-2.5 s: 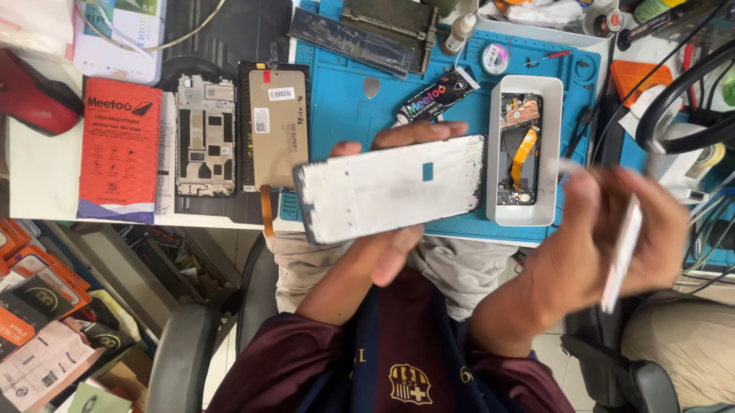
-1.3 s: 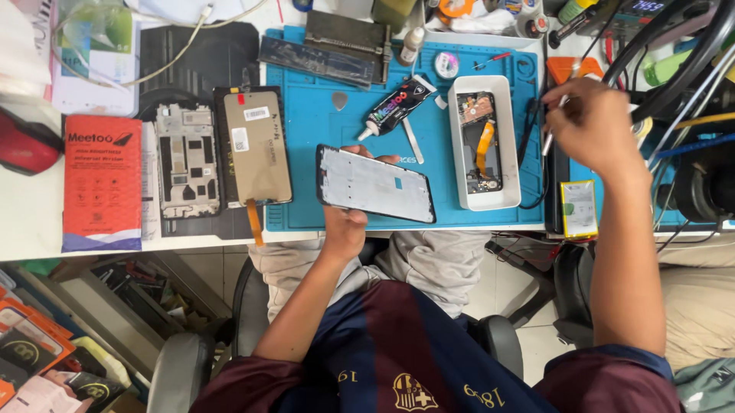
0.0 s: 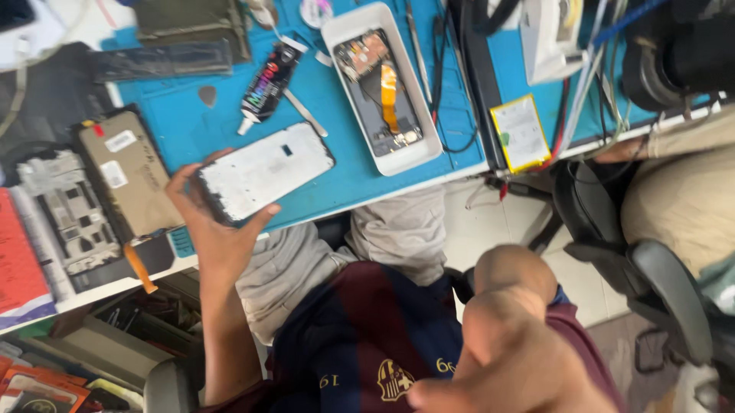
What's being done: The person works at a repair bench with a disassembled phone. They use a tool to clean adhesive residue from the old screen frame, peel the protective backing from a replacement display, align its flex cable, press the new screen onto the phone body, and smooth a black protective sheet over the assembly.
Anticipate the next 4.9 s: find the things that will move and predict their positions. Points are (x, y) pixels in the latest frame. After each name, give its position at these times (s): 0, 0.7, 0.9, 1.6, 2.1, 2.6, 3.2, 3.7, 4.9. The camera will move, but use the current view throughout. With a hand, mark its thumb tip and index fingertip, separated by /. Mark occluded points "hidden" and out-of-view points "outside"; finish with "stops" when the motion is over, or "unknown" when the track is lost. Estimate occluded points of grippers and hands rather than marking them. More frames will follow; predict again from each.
white phone frame with black rim: (266, 172) (266, 161) (267, 157) (255, 145) stops
red alligator clip with thin wires: (503, 190) (503, 190) (503, 190) (503, 190) (484, 167) (482, 161) stops
left hand: (281, 205)/(201, 168) (264, 201)/(190, 153) (262, 198)/(190, 152) (274, 199)/(205, 141) (477, 175)/(476, 160) (478, 165)/(476, 155) (476, 168)/(471, 155) (476, 168)/(471, 160) (477, 166)/(474, 162)
right hand: (445, 412)/(451, 412) (403, 208)/(416, 190) (314, 173)/(309, 142) (431, 218)/(436, 214) (507, 170)/(503, 158) (482, 168)/(481, 156) (479, 166)/(475, 158) stops

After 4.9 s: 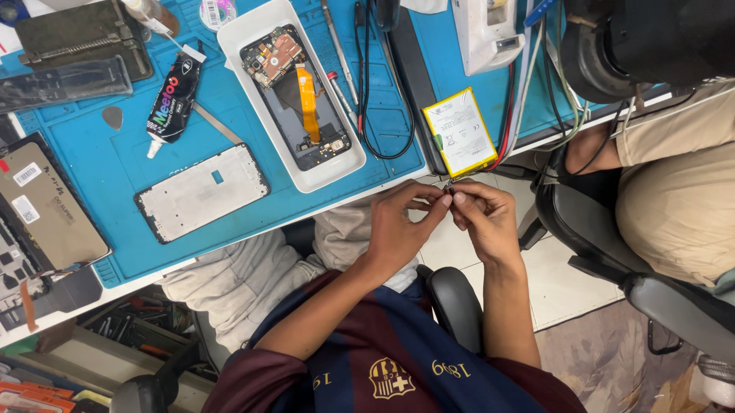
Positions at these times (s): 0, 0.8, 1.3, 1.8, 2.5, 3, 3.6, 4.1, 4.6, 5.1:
white phone frame with black rim: (203, 193) (203, 193) (203, 193) (203, 193) (203, 193) (180, 197) (171, 214) outside outside outside
left hand: (446, 200)/(443, 194) (450, 199)/(444, 191) (446, 200)/(441, 188) (339, 248)/(336, 239) (214, 239)/(132, 187) (197, 236)/(103, 181) (145, 326)/(13, 208) outside outside outside/(9, 367)
right hand: (457, 196)/(452, 187) (460, 195)/(454, 186) (468, 190)/(459, 181) (555, 180)/(549, 174) (276, 203)/(268, 173) (235, 221)/(193, 145) (224, 250)/(200, 119) (83, 352)/(40, 218) (177, 213)/(164, 194) (26, 203)/outside

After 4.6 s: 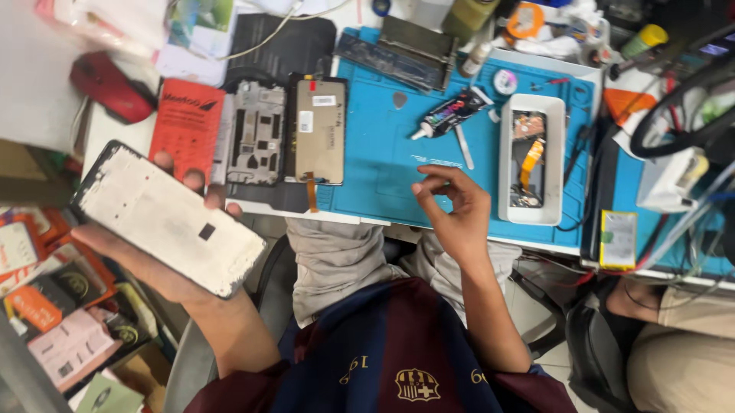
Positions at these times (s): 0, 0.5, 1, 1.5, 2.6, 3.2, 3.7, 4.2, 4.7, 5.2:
white phone frame with black rim: (170, 219) (351, 272) (401, 205) (420, 191) (451, 152) stops
replacement display with orange flex cable: (319, 131) (319, 131) (321, 127) (325, 118) (478, 178) (482, 205) (480, 194) stops
small red sticker tab: (312, 86) (312, 86) (315, 82) (320, 66) (493, 112) (469, 161) (476, 184) (486, 183) stops
left hand: (68, 233)/(170, 173) (356, 322)/(323, 227) (421, 238)/(377, 182) (411, 225)/(384, 168) (394, 165)/(413, 117) (443, 196)/(501, 148) (458, 212)/(479, 142) (474, 215)/(490, 137) (470, 222)/(483, 146) (476, 228)/(480, 148)
right hand: (418, 189)/(420, 172) (328, 126)/(340, 72) (325, 135)/(333, 73) (322, 115)/(339, 59) (507, 149)/(531, 58) (495, 184)/(542, 160) (466, 197)/(494, 171) (474, 198)/(504, 174) stops

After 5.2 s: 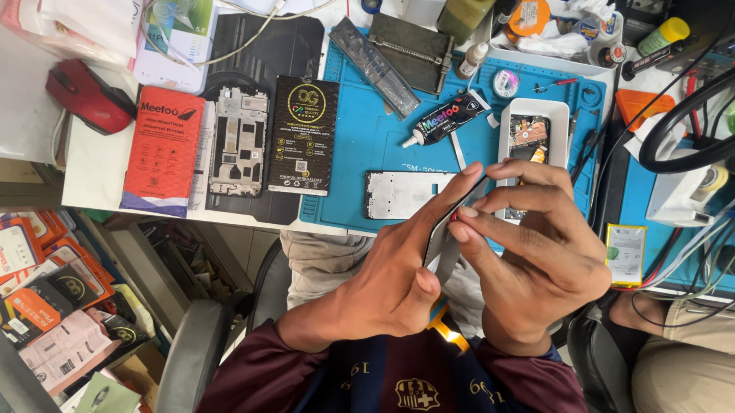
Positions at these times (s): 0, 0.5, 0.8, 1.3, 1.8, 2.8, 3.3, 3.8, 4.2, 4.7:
replacement display with orange flex cable: (449, 232) (446, 235) (365, 211) (301, 170) (305, 219) (362, 228) (363, 260) (374, 280) (378, 289) (373, 293)
small red sticker tab: (455, 215) hidden hidden hidden (374, 127) stops
left hand: (433, 273)/(452, 175) (418, 249)/(448, 166) (304, 177)/(368, 123) (217, 163)/(270, 90) (239, 299)/(316, 108) (416, 230)/(416, 216) (407, 244)/(418, 232) (422, 256)/(421, 196) (422, 261)/(421, 201) (423, 257)/(414, 215)
right hand: (445, 229)/(471, 208) (467, 194)/(482, 186) (487, 112)/(494, 109) (374, 79)/(379, 84) (442, 161)/(446, 121) (444, 213)/(468, 193) (445, 204)/(462, 203) (449, 208)/(463, 200) (445, 209)/(459, 199) (438, 211)/(452, 203)

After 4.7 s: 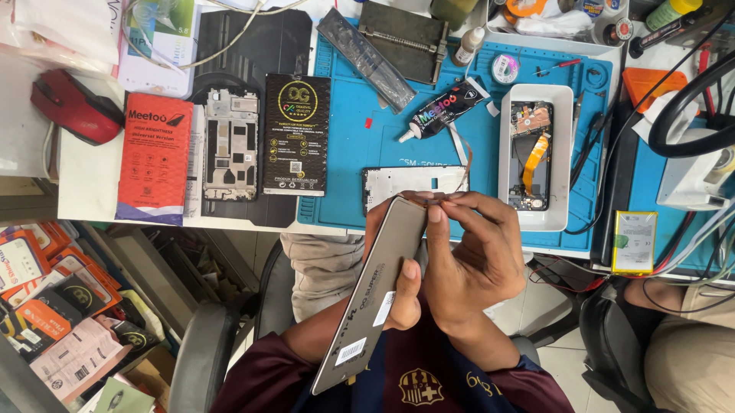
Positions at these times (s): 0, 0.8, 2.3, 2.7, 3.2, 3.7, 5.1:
replacement display with orange flex cable: (372, 294) (368, 301) (382, 289) (375, 291) (370, 289) (363, 287) (355, 289)
left hand: (422, 254)/(410, 212) (408, 273)/(398, 201) (435, 261)/(436, 198) (432, 260)/(435, 199) (429, 257)/(430, 198) (425, 255)/(424, 194) (416, 256)/(416, 213)
right hand: (435, 207)/(448, 199) (428, 213)/(441, 204) (465, 201)/(480, 194) (461, 204)/(479, 194) (462, 204)/(476, 191) (456, 205)/(469, 192) (455, 209)/(468, 197)

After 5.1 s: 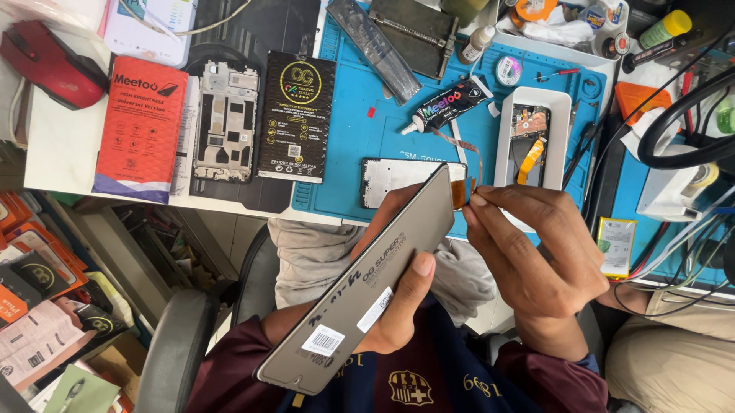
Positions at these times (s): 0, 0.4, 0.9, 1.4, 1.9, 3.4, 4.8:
replacement display with orange flex cable: (361, 280) (358, 279) (355, 278) (351, 281) (348, 283) (346, 259) (357, 274)
left hand: (422, 250)/(425, 207) (416, 260)/(439, 243) (426, 257)/(421, 195) (427, 260)/(429, 195) (423, 264)/(429, 199) (397, 239)/(415, 230) (420, 257)/(444, 190)

